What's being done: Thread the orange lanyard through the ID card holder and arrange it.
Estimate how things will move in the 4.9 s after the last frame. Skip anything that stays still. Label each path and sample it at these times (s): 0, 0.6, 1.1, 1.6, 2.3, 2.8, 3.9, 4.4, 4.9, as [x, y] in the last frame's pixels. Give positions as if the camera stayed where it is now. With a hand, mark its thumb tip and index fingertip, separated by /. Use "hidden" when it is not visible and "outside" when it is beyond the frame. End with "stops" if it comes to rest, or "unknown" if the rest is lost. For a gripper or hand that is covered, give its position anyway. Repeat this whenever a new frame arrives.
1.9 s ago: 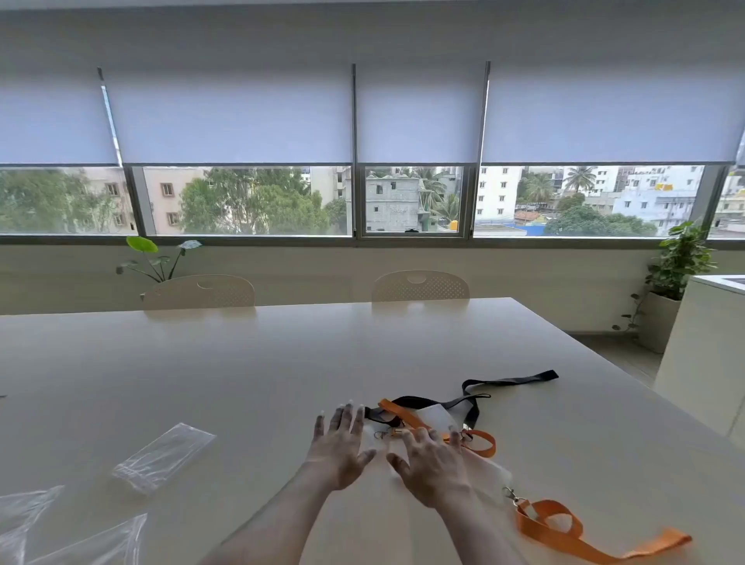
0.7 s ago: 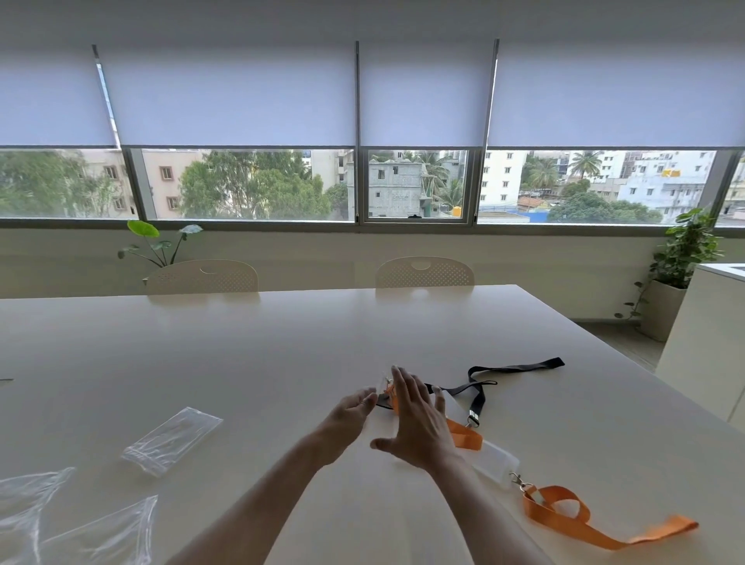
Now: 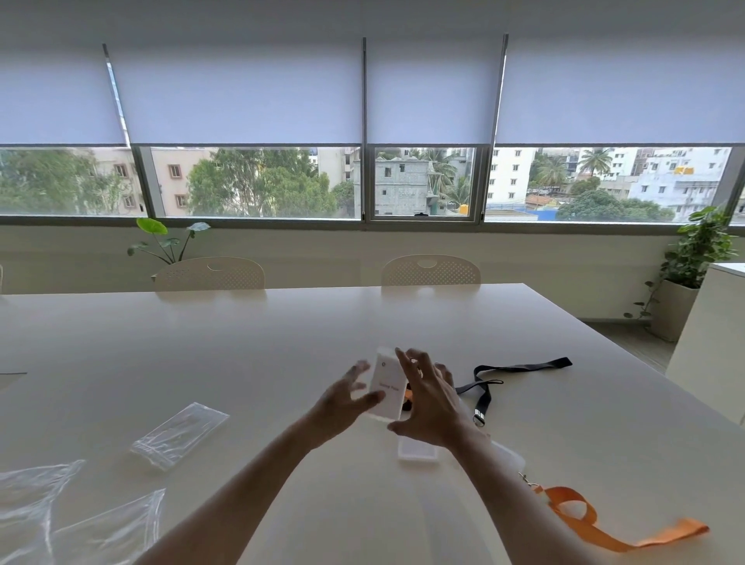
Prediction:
ID card holder with orange lanyard: [388, 386] [391, 369] [388, 363] [408, 339] [393, 329] [405, 365] [408, 351] [378, 324] [365, 340]
left hand: [389, 399]/[373, 361] [383, 406]/[384, 325] [379, 399]/[382, 319] [401, 378]/[391, 296] [390, 361]/[378, 290] [391, 401]/[405, 336] [411, 394]/[393, 315] [385, 358]/[361, 292] [368, 375]/[349, 311]
right hand: [390, 427]/[400, 347] [400, 405]/[396, 325] [430, 332]/[413, 318] [425, 358]/[413, 369] [394, 359]/[385, 383] [428, 297]/[407, 304] [428, 344]/[405, 366] [388, 392]/[382, 409] [368, 403]/[362, 430]

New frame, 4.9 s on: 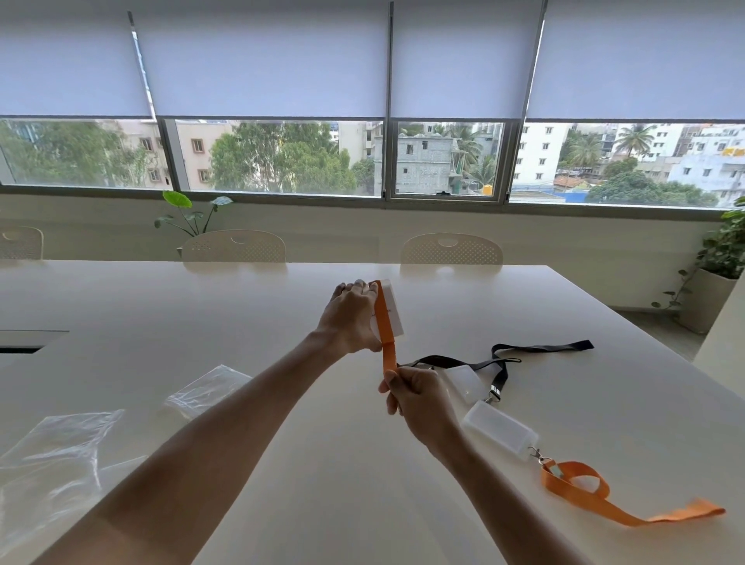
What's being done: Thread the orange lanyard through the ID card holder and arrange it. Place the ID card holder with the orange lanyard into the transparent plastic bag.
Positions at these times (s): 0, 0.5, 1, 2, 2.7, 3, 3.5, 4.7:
ID card holder with orange lanyard: [387, 311] [385, 319] [401, 360] [391, 372] [370, 386] [361, 391] [340, 397] [353, 369]
transparent plastic bag: [119, 474] [119, 474] [119, 474] [119, 474] [119, 474] [119, 474] [142, 492] [267, 408]
left hand: [388, 345]/[371, 282] [387, 356]/[372, 285] [390, 379]/[401, 314] [379, 416]/[389, 338] [352, 426]/[350, 342] [290, 449]/[293, 379] [175, 507]/[192, 420] [286, 431]/[278, 370]
right hand: [388, 370]/[381, 395] [379, 384]/[373, 411] [408, 323]/[395, 343] [399, 348]/[398, 330] [375, 361]/[379, 360] [369, 365]/[374, 367] [351, 370]/[356, 373] [372, 346]/[378, 352]

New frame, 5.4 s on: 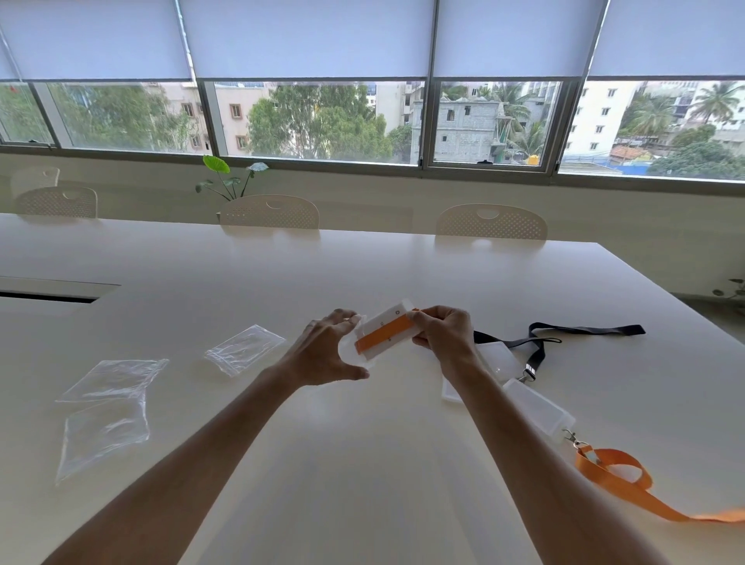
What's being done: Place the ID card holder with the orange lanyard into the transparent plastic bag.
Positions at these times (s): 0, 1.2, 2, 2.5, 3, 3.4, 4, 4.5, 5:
ID card holder with orange lanyard: [383, 332] [374, 351] [367, 345] [381, 350] [382, 361] [387, 356] [384, 348] [378, 348] [380, 341]
transparent plastic bag: [352, 346] [373, 348] [366, 338] [381, 345] [379, 355] [384, 350] [381, 342] [376, 343] [375, 337]
left hand: [371, 374]/[361, 318] [396, 308]/[392, 296] [363, 307]/[381, 305] [391, 307]/[398, 307] [391, 309]/[395, 314] [383, 309]/[390, 315] [373, 305]/[384, 308] [359, 309]/[371, 312] [361, 305]/[371, 309]
right hand: [410, 313]/[413, 320] [396, 328]/[397, 328] [401, 340]/[391, 335] [393, 324]/[393, 321] [391, 324]/[395, 327] [400, 334]/[412, 328] [412, 341]/[417, 335] [403, 339]/[417, 323] [385, 350]/[385, 337]

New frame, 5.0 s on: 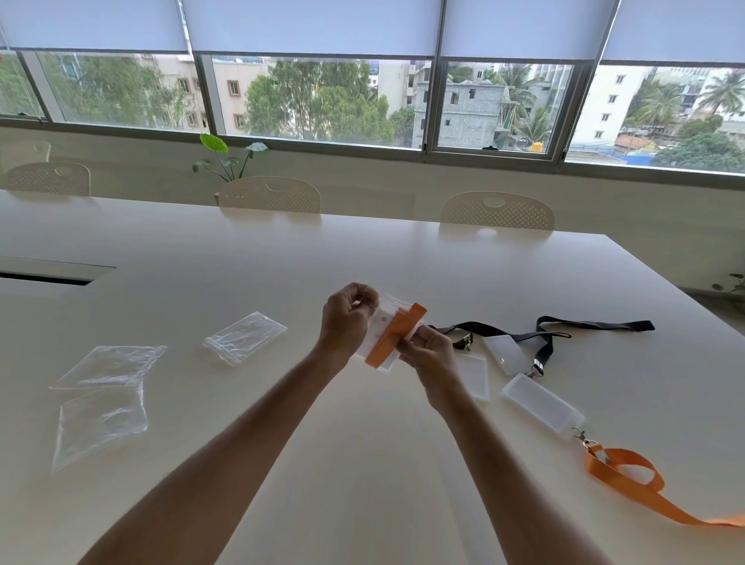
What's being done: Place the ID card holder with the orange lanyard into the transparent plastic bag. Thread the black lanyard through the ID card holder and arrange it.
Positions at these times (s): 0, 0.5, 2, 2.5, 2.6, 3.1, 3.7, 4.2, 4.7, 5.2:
ID card holder with orange lanyard: [388, 334] [386, 305] [357, 309] stops
ID card holder with black lanyard: [470, 376] [470, 376] [470, 376] [470, 376] [463, 372] [442, 356] [433, 321] [435, 311] [419, 269] [426, 298]
transparent plastic bag: [383, 330] [382, 302] [350, 311] stops
left hand: [368, 296]/[379, 300] [342, 341]/[336, 328] [351, 356]/[337, 335] [351, 356]/[337, 336] [350, 357]/[338, 336] [413, 380]/[399, 334] [424, 358]/[414, 280] [414, 347]/[418, 259] [410, 309]/[395, 230] [410, 334]/[406, 261]
right hand: [393, 343]/[393, 330] [394, 310]/[394, 309] [410, 318]/[413, 315] [449, 362]/[474, 362] [445, 370]/[474, 366] [438, 346]/[440, 347] [450, 320]/[431, 306] [444, 325]/[428, 307] [420, 334]/[412, 347] [428, 307]/[409, 324]

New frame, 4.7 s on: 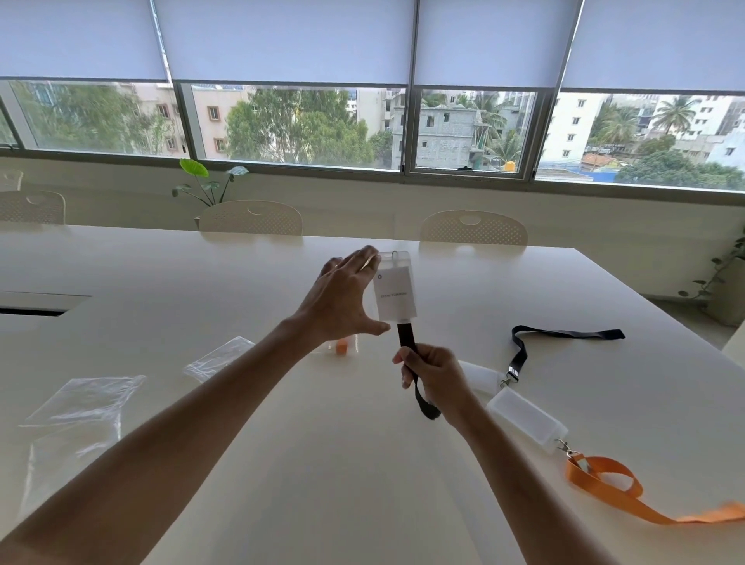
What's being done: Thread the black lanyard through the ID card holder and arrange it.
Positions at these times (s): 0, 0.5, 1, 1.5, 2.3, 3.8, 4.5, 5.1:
ID card holder with black lanyard: [395, 290] [401, 317] [411, 358] [423, 379] [419, 343] [364, 309] [359, 325] [389, 389]
left hand: [390, 328]/[373, 252] [391, 352]/[385, 281] [400, 387]/[410, 319] [410, 406]/[418, 334] [413, 380]/[397, 307] [367, 340]/[342, 286] [359, 357]/[339, 301] [377, 419]/[376, 349]
right hand: [401, 351]/[393, 365] [405, 325]/[388, 342] [441, 284]/[423, 288] [440, 288]/[426, 291] [446, 323]/[418, 344] [404, 387]/[407, 387] [395, 390]/[392, 363] [401, 358]/[391, 351]

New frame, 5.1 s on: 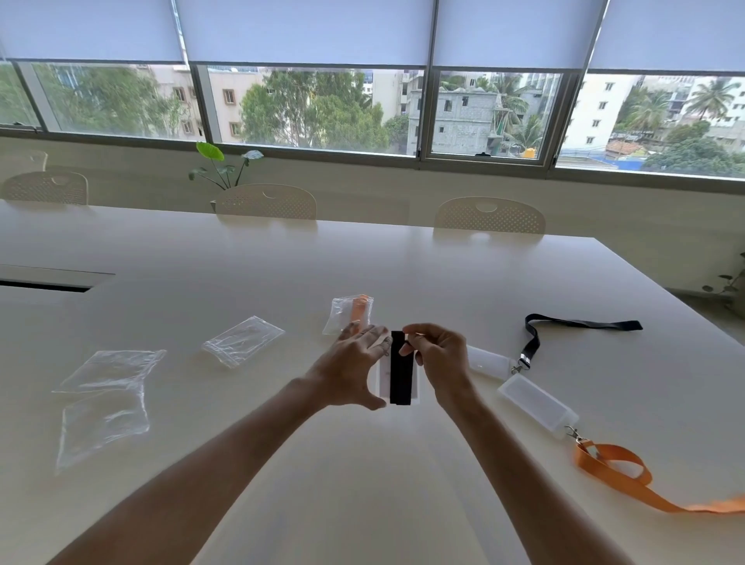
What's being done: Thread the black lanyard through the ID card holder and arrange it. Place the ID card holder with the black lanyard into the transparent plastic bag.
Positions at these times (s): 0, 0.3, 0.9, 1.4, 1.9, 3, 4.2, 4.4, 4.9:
ID card holder with black lanyard: [400, 369] [398, 368] [386, 378] [339, 389] [280, 377] [252, 377] [266, 390] stops
transparent plastic bag: [112, 370] [112, 370] [112, 370] [112, 370] [112, 370] [143, 368] [207, 335] [244, 344] [250, 335]
left hand: [388, 399]/[388, 331] [386, 399]/[386, 328] [375, 414]/[372, 340] [318, 426]/[315, 345] [132, 382]/[165, 349] [130, 387]/[165, 340] [201, 342]/[199, 346] [238, 346]/[233, 354] [226, 332]/[215, 344]
right hand: [413, 340]/[403, 333] [403, 337]/[398, 333] [389, 351]/[380, 340] [347, 358]/[344, 362] [299, 353]/[298, 358] [274, 359]/[268, 360] [284, 355]/[298, 356] [241, 336]/[251, 354] [267, 340]/[268, 356]

